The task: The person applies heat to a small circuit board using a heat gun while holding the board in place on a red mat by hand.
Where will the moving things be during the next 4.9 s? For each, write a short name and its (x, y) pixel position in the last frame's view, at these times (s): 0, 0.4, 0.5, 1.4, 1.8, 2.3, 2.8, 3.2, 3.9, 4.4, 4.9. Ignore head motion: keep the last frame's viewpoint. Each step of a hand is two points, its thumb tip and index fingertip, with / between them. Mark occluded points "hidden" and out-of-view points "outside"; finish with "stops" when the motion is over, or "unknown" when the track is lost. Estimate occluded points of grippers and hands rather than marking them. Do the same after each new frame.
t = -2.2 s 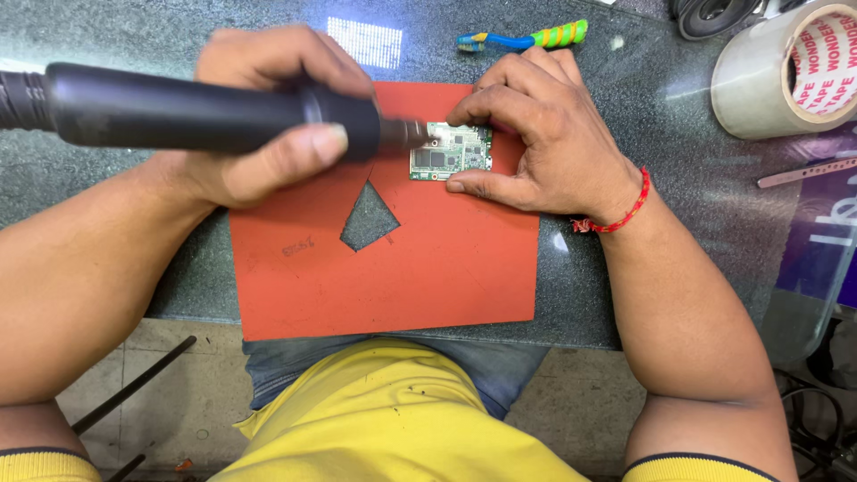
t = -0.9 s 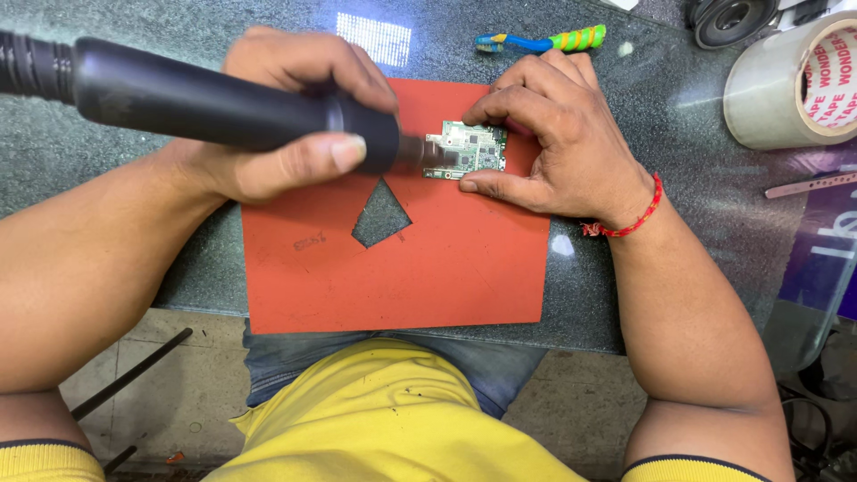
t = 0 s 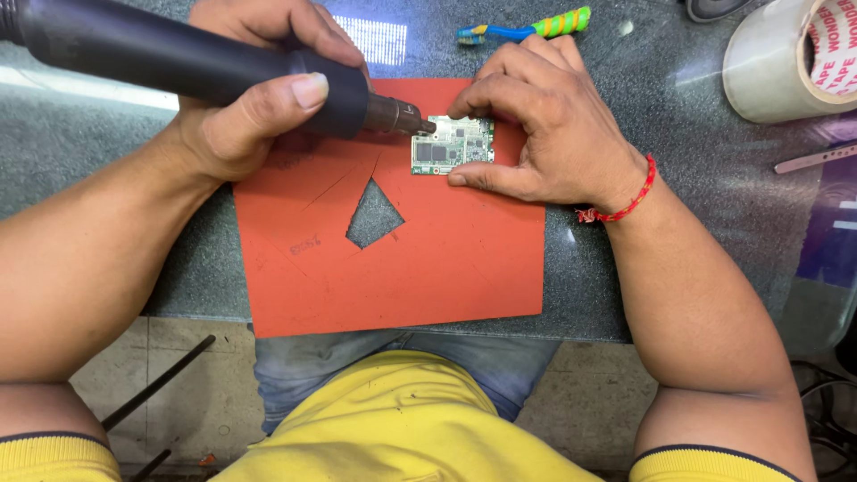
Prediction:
black heat gun: (221, 72) (216, 62) (218, 58) (225, 130) (221, 95) (229, 107) (232, 120) (234, 121) (238, 131) (230, 132) (237, 136)
left hand: (316, 95)/(341, 71) (316, 78)/(341, 61) (319, 84)/(343, 65) (328, 142)/(347, 102) (330, 139)/(346, 99) (330, 147)/(345, 105) (333, 156)/(346, 117) (332, 148)/(345, 106) (332, 156)/(350, 113) (326, 147)/(343, 102) (330, 151)/(348, 102)

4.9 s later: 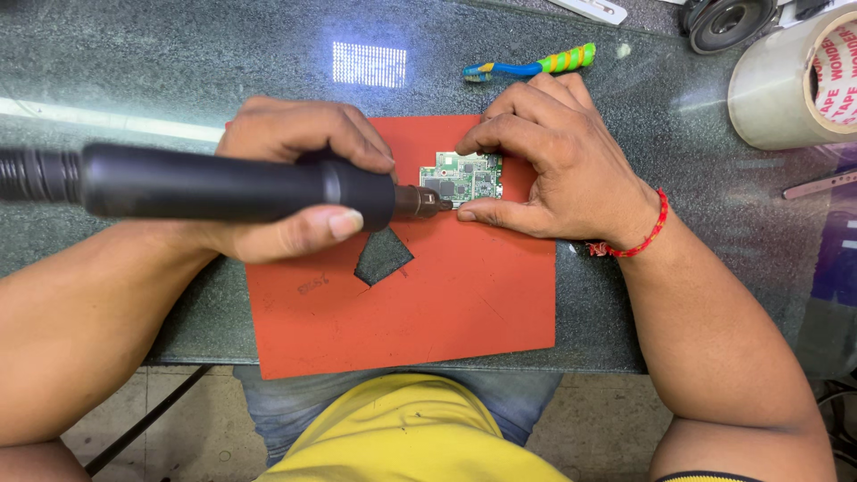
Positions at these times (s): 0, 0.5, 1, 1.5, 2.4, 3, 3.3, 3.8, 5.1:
black heat gun: (254, 190) (249, 172) (227, 148) (235, 153) (247, 173) (252, 190) (256, 187) (256, 177) (265, 203)
small green circuit board: (462, 181) (464, 182) (459, 182) (466, 176) (461, 162) (452, 173) (447, 180) (447, 167) (434, 173)
left hand: (348, 203)/(363, 150) (346, 193)/(357, 150) (337, 185)/(354, 139) (345, 191)/(360, 139) (344, 187)/(356, 147) (352, 200)/(366, 147) (357, 202)/(363, 155) (357, 193)/(366, 144) (363, 213)/(377, 155)
right hand: (466, 225)/(471, 156) (467, 225)/(474, 156) (465, 225)/(472, 154) (468, 219)/(478, 152) (464, 202)/(470, 131) (463, 212)/(462, 139) (472, 213)/(469, 144) (472, 201)/(474, 130) (474, 210)/(464, 143)

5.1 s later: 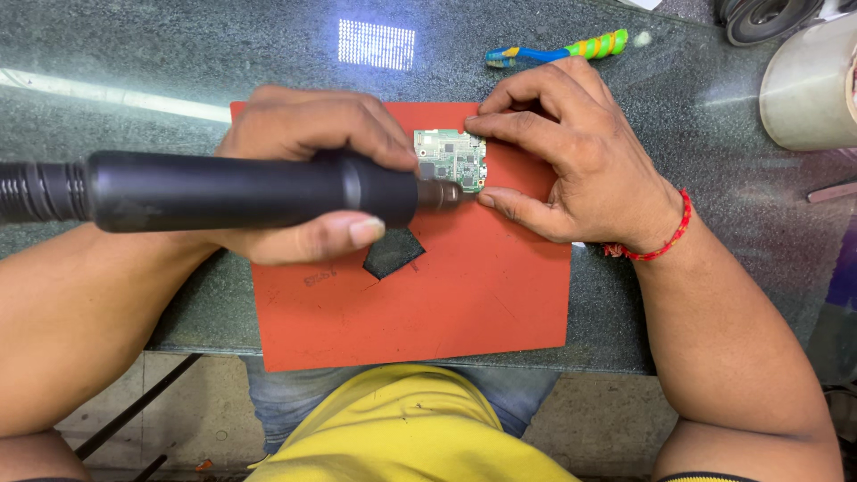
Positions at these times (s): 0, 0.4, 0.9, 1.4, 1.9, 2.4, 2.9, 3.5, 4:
black heat gun: (268, 193) (261, 149) (248, 139) (241, 148) (252, 145) (255, 141) (258, 159) (263, 182) (236, 168)
small green circuit board: (445, 162) (445, 164) (446, 164) (457, 165) (458, 166) (458, 164) (467, 164) (465, 158) (472, 155)
left hand: (372, 205)/(387, 142) (373, 193)/(385, 133) (365, 190)/(379, 131) (355, 186)/(365, 127) (364, 186)/(374, 122) (366, 174)/(374, 114) (367, 191)/(377, 130) (369, 198)/(383, 132) (350, 180)/(364, 118)

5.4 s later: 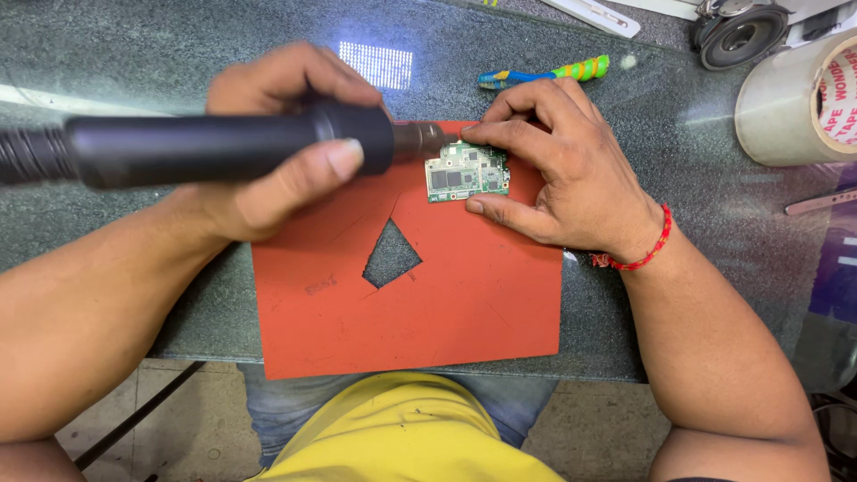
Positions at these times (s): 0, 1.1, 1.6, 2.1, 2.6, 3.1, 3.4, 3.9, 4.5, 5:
black heat gun: (249, 147) (245, 137) (257, 158) (256, 163) (253, 160) (250, 159) (236, 174) (241, 162) (243, 144) (247, 166)
left hand: (354, 183)/(366, 132) (356, 159)/(359, 115) (360, 195)/(370, 138) (361, 197)/(368, 140) (356, 195)/(368, 141) (352, 195)/(365, 141) (344, 211)/(365, 151) (347, 187)/(360, 140) stops
right hand: (473, 209)/(473, 138) (473, 211)/(474, 137) (474, 205)/(476, 137) (479, 194)/(483, 134) (484, 193)/(475, 131) stops

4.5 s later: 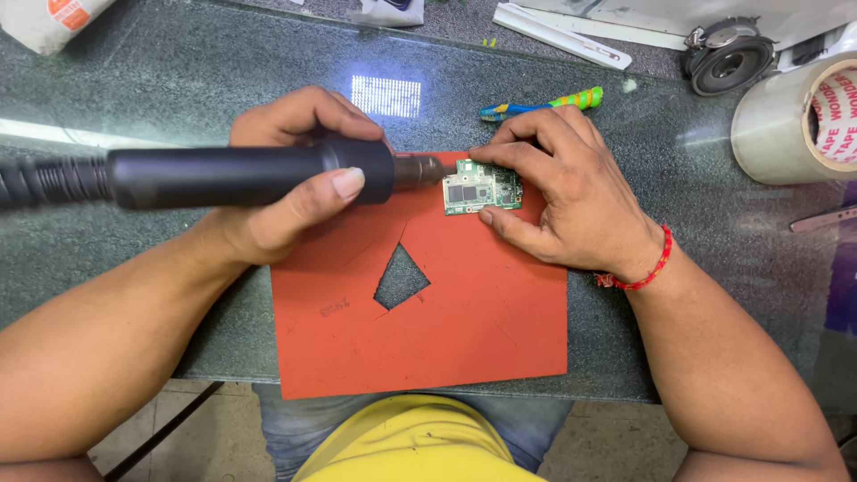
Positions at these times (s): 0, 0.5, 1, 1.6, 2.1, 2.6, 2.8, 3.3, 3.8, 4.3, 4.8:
black heat gun: (265, 175) (268, 194) (275, 195) (267, 175) (263, 183) (266, 184) (262, 182) (269, 174) (279, 173) (276, 185) (261, 171)
left hand: (355, 211)/(371, 169) (361, 212)/(373, 171) (365, 210)/(370, 171) (361, 205)/(368, 163) (355, 206)/(367, 164) (358, 197)/(363, 161) (356, 204)/(368, 161) (357, 197)/(371, 159) (360, 193)/(374, 154) (358, 201)/(376, 157) (358, 202)/(371, 161)

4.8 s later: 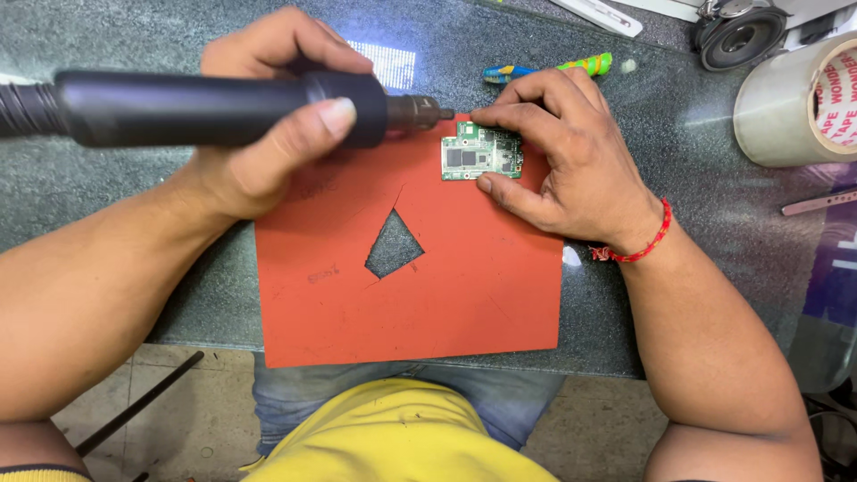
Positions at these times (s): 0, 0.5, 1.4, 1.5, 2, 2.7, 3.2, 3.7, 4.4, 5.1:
black heat gun: (244, 112) (258, 152) (248, 126) (256, 150) (272, 161) (254, 113) (272, 144) (281, 165) (284, 171) (272, 139)
small green circuit board: (482, 151) (476, 156) (475, 164) (471, 156) (469, 158) (469, 156) (463, 168) (454, 176) (454, 176) (448, 161)
left hand: (354, 151)/(366, 109) (362, 188)/(373, 138) (344, 153)/(365, 114) (352, 160)/(371, 115) (364, 173)/(374, 125) (357, 150)/(367, 106) (368, 178)/(379, 128) (373, 184)/(382, 134) (377, 186)/(389, 134) (372, 176)/(383, 127)
right hand: (487, 182)/(483, 120) (480, 189)/(477, 122) (479, 197)/(478, 129) (475, 192)/(480, 117) (474, 193)/(480, 125) (474, 193)/(481, 123) (479, 208)/(479, 140) (469, 209)/(484, 136) (477, 212)/(481, 141) (477, 198)/(485, 131)

